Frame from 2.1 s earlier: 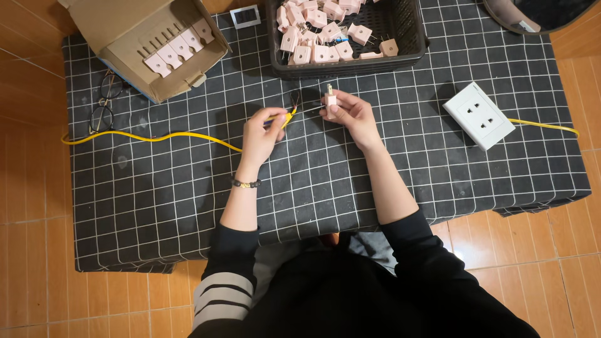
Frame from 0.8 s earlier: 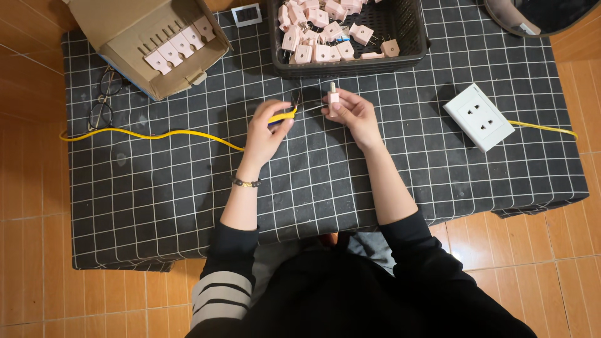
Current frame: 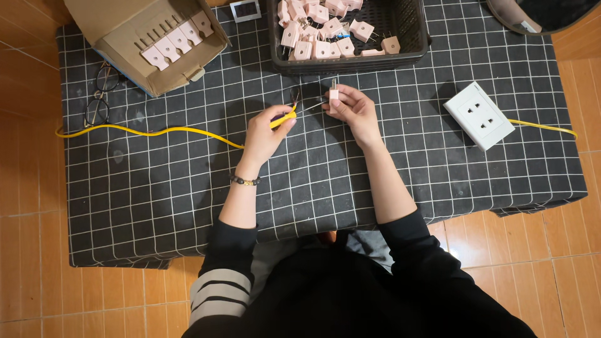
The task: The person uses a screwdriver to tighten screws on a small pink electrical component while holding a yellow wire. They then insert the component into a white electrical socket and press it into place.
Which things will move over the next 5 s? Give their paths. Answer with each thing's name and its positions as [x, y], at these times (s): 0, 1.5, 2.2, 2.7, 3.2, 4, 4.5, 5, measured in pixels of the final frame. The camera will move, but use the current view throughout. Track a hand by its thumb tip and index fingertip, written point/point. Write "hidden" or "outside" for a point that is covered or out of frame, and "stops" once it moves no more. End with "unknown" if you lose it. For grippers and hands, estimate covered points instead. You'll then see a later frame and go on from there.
pink plug cover half: [335, 95] [364, 96] stops
left hand: [297, 116]/[293, 105] [284, 109]/[282, 106] [286, 110]/[283, 107] [286, 111]/[284, 107] [287, 113]/[284, 108] [291, 119]/[292, 110] stops
right hand: [329, 95]/[331, 80] [308, 119]/[304, 99] [304, 118]/[303, 105] [311, 114]/[306, 109] [339, 91]/[338, 85] [341, 89]/[336, 85] [338, 91]/[335, 88] [333, 93]/[332, 91]

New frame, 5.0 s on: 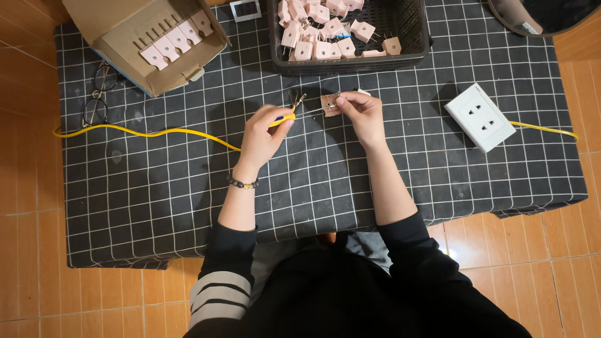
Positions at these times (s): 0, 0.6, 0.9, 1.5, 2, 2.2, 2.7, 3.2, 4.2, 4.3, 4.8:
yellow and blue screwdriver: [289, 117] [289, 116] [290, 117] [291, 116] [290, 120] [273, 109] [274, 107] [277, 110] [282, 112] [282, 110] [295, 122]
brass plug prong: [334, 103] [333, 106] [335, 104] [337, 104] [334, 105] [329, 112] [316, 129] stops
brass plug prong: [302, 99] [302, 99] [302, 99] [302, 99] [302, 99] [302, 99] [302, 99] [297, 103] [308, 114] stops
left hand: [292, 119]/[294, 111] [288, 115]/[291, 110] [290, 119]/[293, 110] [290, 120]/[294, 107] [288, 111]/[293, 115] [266, 101]/[275, 102] [271, 101]/[274, 98] [278, 105]/[281, 102] [282, 107]/[284, 104] [290, 112]/[285, 105] [305, 123]/[300, 117]
right hand: [334, 93]/[333, 91] [334, 95]/[331, 95] [338, 94]/[335, 92] [337, 93]/[335, 91] [335, 93]/[334, 89] [319, 110]/[319, 107] [320, 111]/[317, 102] [303, 121]/[295, 101] [309, 114]/[308, 112] [309, 112]/[307, 112] [302, 120]/[304, 115]

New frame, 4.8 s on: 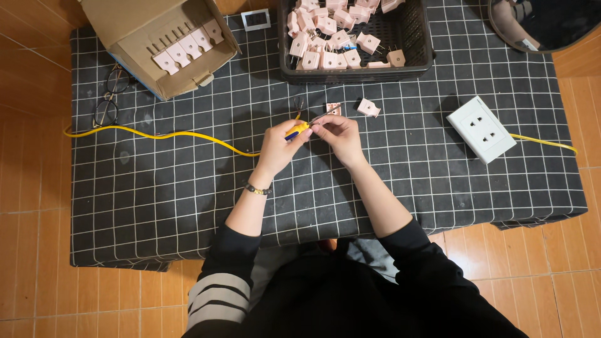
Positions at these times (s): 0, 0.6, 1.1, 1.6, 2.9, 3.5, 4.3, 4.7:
yellow and blue screwdriver: [301, 128] [299, 123] [297, 120] [297, 121] [291, 119] stops
brass plug prong: [313, 125] [326, 112] [334, 108] [341, 103] [339, 106] [339, 107] [338, 111] [337, 111]
left hand: [311, 130]/[306, 123] [306, 127]/[303, 116] [302, 124]/[298, 114] [300, 125]/[299, 112] [291, 122]/[295, 111] [293, 122]/[296, 111] stops
right hand: [308, 126]/[310, 122] [324, 109]/[322, 107] [333, 103]/[333, 100] [340, 98]/[339, 92] [338, 100]/[337, 95] [340, 98]/[339, 94] [337, 103]/[336, 100] [335, 106]/[333, 103]

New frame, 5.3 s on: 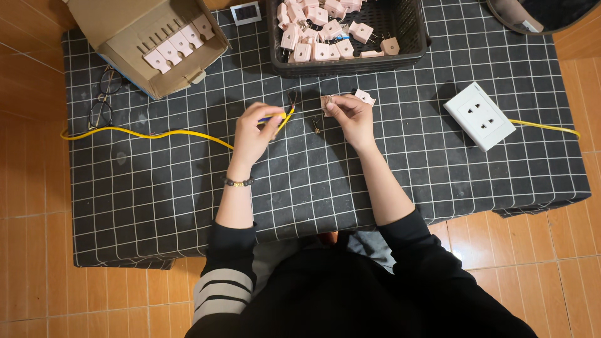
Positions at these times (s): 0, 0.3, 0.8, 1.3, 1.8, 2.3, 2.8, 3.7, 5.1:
yellow and blue screwdriver: [281, 116] [282, 116] [283, 116] [282, 118] [282, 118] [264, 113] stops
left hand: [280, 115]/[283, 109] [282, 117]/[284, 105] [281, 112]/[285, 108] [285, 118]/[286, 109] [283, 115]/[284, 110] [266, 116]/[263, 108] [281, 118]/[279, 107] [292, 121]/[294, 104] [299, 130]/[315, 116]

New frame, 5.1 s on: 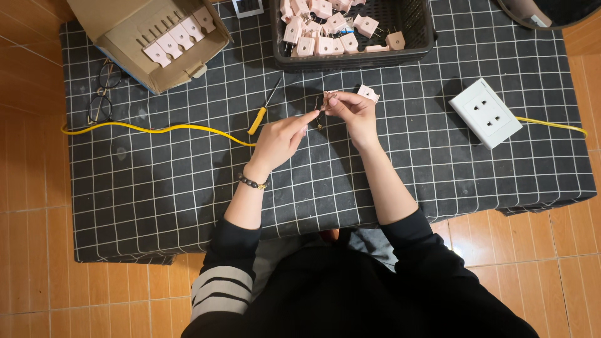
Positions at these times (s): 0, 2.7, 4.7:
left hand: [302, 127]/[318, 113] outside [313, 117]/[320, 114]

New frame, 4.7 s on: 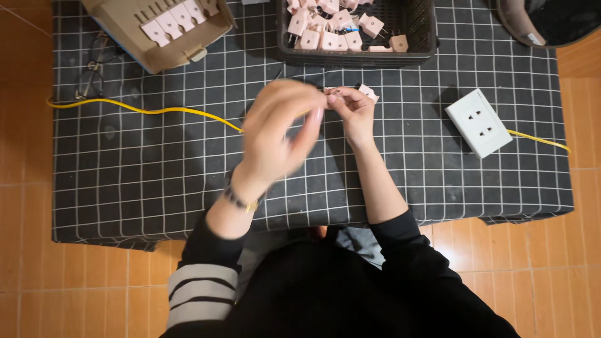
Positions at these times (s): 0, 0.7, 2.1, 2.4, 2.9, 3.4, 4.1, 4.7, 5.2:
yellow and blue screwdriver: hidden [263, 104] [279, 111] [281, 105] [280, 109] [280, 110] [283, 106] [284, 111] [286, 111]
left hand: [318, 109]/[325, 107] [263, 112]/[264, 89] [278, 107]/[279, 100] [280, 107]/[282, 98] [275, 101]/[274, 88] [274, 100]/[275, 88] [281, 105]/[291, 94] [283, 108]/[287, 107] [289, 114]/[293, 106]

